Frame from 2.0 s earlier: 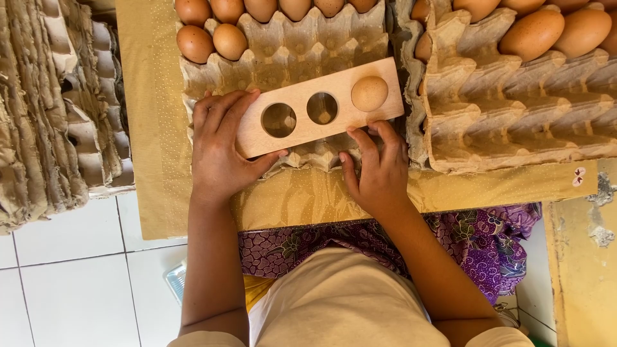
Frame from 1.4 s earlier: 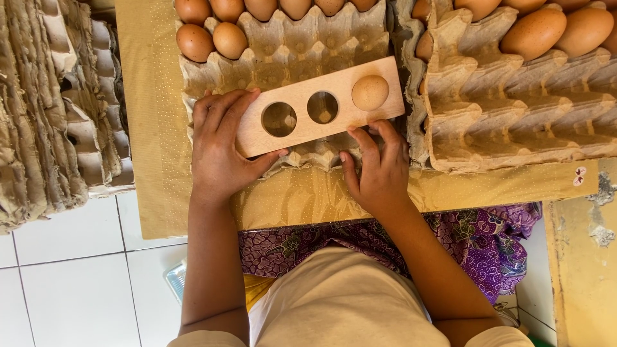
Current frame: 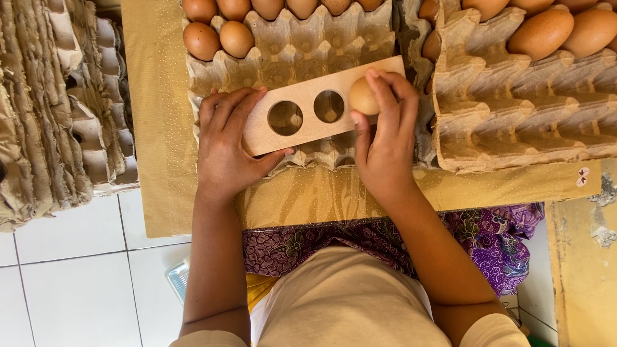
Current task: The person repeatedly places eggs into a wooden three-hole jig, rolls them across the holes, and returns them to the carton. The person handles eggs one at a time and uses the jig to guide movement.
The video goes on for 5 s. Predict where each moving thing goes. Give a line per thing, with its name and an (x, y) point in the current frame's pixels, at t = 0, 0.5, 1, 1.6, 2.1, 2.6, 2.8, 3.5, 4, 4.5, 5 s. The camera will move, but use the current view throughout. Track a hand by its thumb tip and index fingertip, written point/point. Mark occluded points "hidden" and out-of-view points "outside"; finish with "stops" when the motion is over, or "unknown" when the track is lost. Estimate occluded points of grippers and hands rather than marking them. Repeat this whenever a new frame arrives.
small light-brown egg: (366, 95) (332, 106) stops
right hand: (358, 109)/(373, 74) (326, 123)/(337, 84) (328, 120)/(326, 83) (330, 121)/(325, 85) (335, 132)/(357, 89) (337, 144)/(357, 109) (337, 144)/(360, 108) (341, 147)/(336, 141) (345, 142)/(346, 125) (340, 143)/(342, 113) (339, 143)/(341, 128)

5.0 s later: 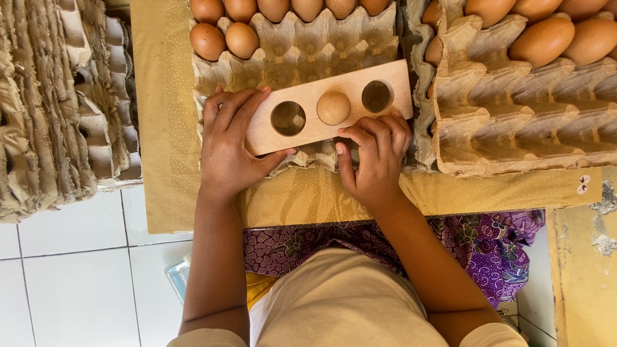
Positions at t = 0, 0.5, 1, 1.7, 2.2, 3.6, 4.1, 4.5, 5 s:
small light-brown egg: (334, 108) (334, 108) (334, 108) (334, 108) (334, 108) (287, 120) stops
right hand: (339, 145)/(341, 130) (339, 143)/(337, 134) (341, 142)/(337, 135) (341, 141)/(338, 134) (331, 137)/(344, 94) (286, 137)/(280, 101) (290, 140)/(291, 90) (321, 157)/(323, 142) (319, 159)/(318, 148)

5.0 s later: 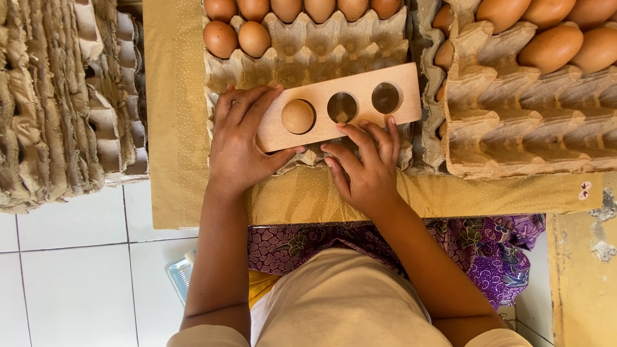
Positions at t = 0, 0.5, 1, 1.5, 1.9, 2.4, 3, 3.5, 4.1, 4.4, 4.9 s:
right hand: (327, 157)/(325, 147) (332, 157)/(328, 144) (336, 159)/(329, 152) (338, 156)/(331, 153) (337, 157)/(330, 153) (337, 155)/(326, 140) (338, 155)/(329, 140) (339, 155)/(331, 140) (339, 155)/(331, 142) (349, 153)/(336, 138) (294, 139)/(287, 97)

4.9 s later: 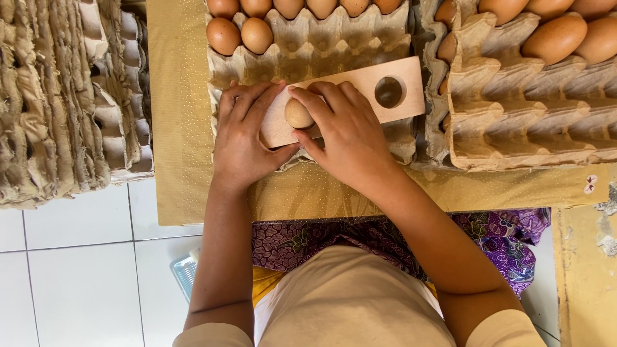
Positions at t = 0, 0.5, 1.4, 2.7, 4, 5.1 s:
small light-brown egg: (301, 112) (358, 82) (347, 102) stops
right hand: (300, 134)/(293, 91) (344, 96)/(363, 56) (347, 123)/(347, 85) (350, 159)/(346, 141) stops

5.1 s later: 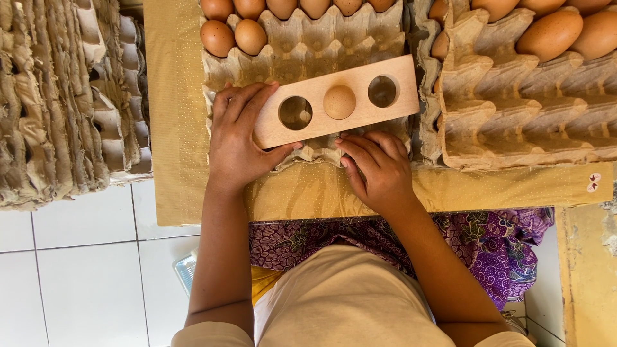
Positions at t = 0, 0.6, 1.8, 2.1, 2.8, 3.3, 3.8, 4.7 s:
small light-brown egg: (339, 101) (339, 101) (392, 74) (387, 86) (383, 91) stops
right hand: (344, 159)/(339, 145) (362, 156)/(350, 142) (395, 95)/(395, 41) (387, 103)/(396, 51) (381, 107)/(391, 55) (349, 155)/(345, 135) (349, 158)/(339, 141) (347, 157)/(338, 140)

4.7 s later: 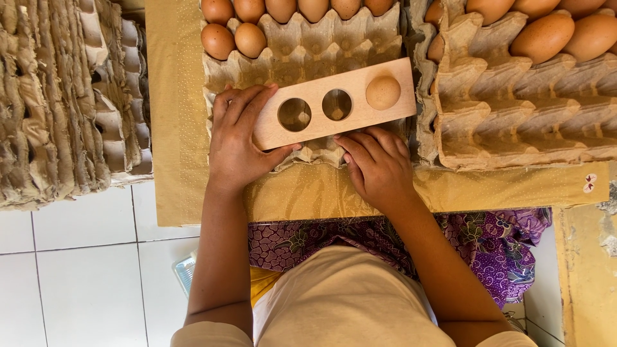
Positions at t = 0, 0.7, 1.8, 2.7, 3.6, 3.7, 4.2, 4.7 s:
small light-brown egg: (383, 93) (383, 93) (383, 93) (380, 94) (339, 107) stops
right hand: (347, 157)/(338, 140) (347, 157)/(339, 141) (374, 176)/(356, 170) (370, 111)/(375, 66) (334, 123)/(330, 93) (334, 123)/(329, 91) (359, 130)/(360, 58) (335, 126)/(334, 88)

